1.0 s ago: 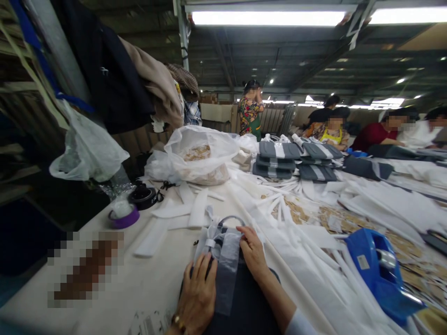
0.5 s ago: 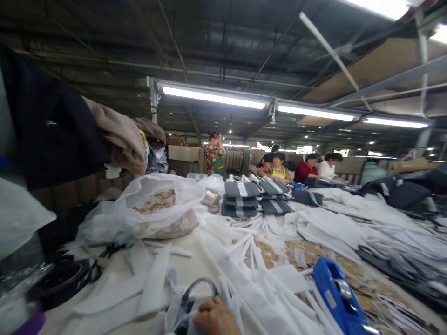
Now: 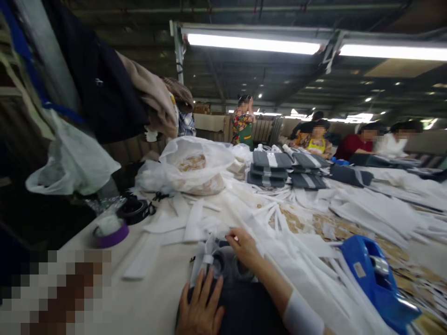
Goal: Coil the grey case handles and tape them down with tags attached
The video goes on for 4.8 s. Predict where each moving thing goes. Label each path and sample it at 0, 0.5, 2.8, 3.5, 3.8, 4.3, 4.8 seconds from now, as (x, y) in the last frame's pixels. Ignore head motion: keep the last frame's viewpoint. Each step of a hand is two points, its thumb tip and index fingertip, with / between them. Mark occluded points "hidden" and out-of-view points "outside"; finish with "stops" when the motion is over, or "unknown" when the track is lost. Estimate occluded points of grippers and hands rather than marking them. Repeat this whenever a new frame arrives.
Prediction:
grey case with handles: (234, 305) (229, 308) hidden (249, 309) stops
translucent white wrapping strip: (218, 234) (214, 233) hidden (241, 275) (241, 273) (241, 279) (242, 285)
left hand: (212, 303)/(221, 283) (224, 307)/(222, 282) unknown
right hand: (228, 240)/(227, 244) (224, 228)/(225, 232) unknown

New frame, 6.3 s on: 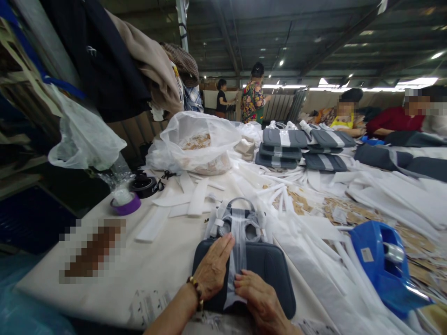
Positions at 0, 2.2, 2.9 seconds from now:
translucent white wrapping strip: (237, 259) (238, 278) (239, 257)
left hand: (219, 263)/(234, 240) (244, 315)/(243, 256) (224, 293)/(240, 252)
right hand: (244, 299)/(235, 298) outside (238, 268)/(241, 280)

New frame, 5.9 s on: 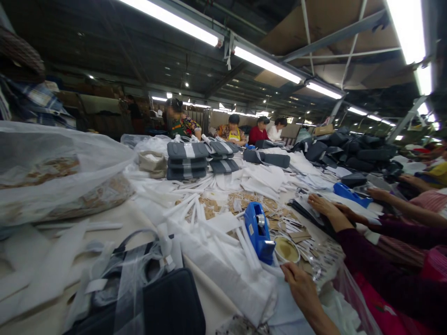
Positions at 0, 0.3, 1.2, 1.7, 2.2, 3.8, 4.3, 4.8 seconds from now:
piece of clear tape: (280, 263) (255, 274) (130, 329) hidden hidden hidden hidden hidden
right hand: (278, 264)/(281, 274) (263, 296)/(254, 305) (133, 315)/(138, 314) unknown

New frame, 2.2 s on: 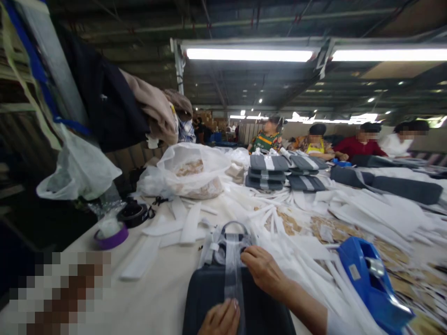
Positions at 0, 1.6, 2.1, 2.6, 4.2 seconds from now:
translucent white wrapping strip: (233, 276) hidden hidden hidden (231, 289)
right hand: (247, 263)/(241, 266) (384, 276)/(384, 292) outside outside outside

